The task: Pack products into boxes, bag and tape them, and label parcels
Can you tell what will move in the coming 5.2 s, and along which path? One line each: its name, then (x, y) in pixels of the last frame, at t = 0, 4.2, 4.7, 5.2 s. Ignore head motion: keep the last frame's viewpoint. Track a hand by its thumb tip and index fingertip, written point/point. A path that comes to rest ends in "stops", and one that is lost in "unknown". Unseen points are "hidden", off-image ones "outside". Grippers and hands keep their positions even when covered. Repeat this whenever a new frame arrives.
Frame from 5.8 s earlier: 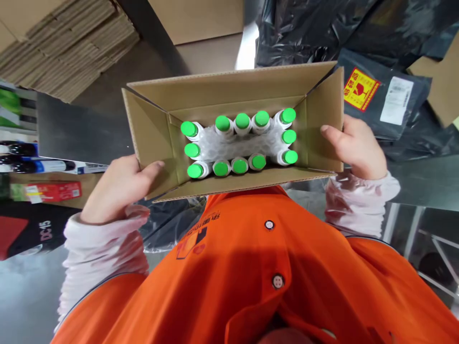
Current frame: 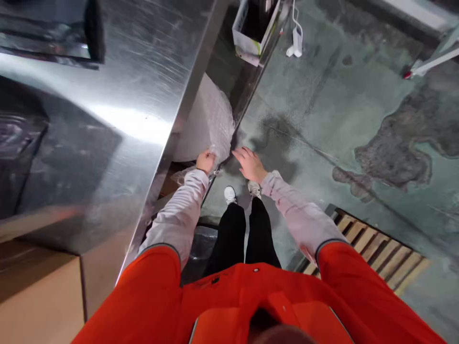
brown cardboard box of green-capped bottles: hidden (87, 258) (69, 270) (96, 257)
clear bubble wrap piece: (208, 124) hidden hidden outside

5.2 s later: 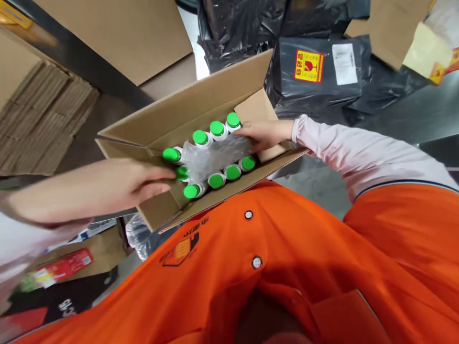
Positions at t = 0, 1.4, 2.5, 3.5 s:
brown cardboard box of green-capped bottles: (208, 148) (227, 161) (231, 137) (215, 128)
left hand: (171, 186)/(179, 182) (236, 136)/(234, 112) (205, 162)/(196, 138) (204, 199)/(198, 180)
right hand: (251, 151)/(232, 138) (247, 165)/(240, 155) (236, 153)/(231, 123) (214, 172)/(190, 156)

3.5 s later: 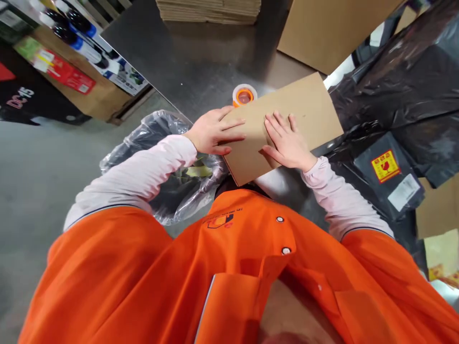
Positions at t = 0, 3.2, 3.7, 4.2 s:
brown cardboard box of green-capped bottles: (276, 129) (250, 137) (267, 128) (266, 131)
orange tape dispenser with tape roll: (245, 97) (271, 122) (155, 158) (202, 164)
left hand: (232, 154)/(241, 140) (273, 128)/(283, 110) (149, 171)/(165, 156) (199, 171)/(202, 165)
right hand: (261, 147)/(260, 121) (300, 89)/(304, 100) (311, 94)/(311, 106) (308, 92)/(310, 106)

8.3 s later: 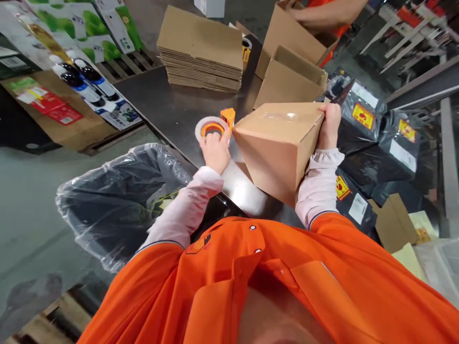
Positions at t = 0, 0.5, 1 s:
brown cardboard box of green-capped bottles: (280, 148) (273, 165) (281, 201)
orange tape dispenser with tape roll: (215, 130) (229, 129) (247, 127)
right hand: (323, 107)/(320, 113) (330, 152)/(330, 156) (322, 189)/(313, 187)

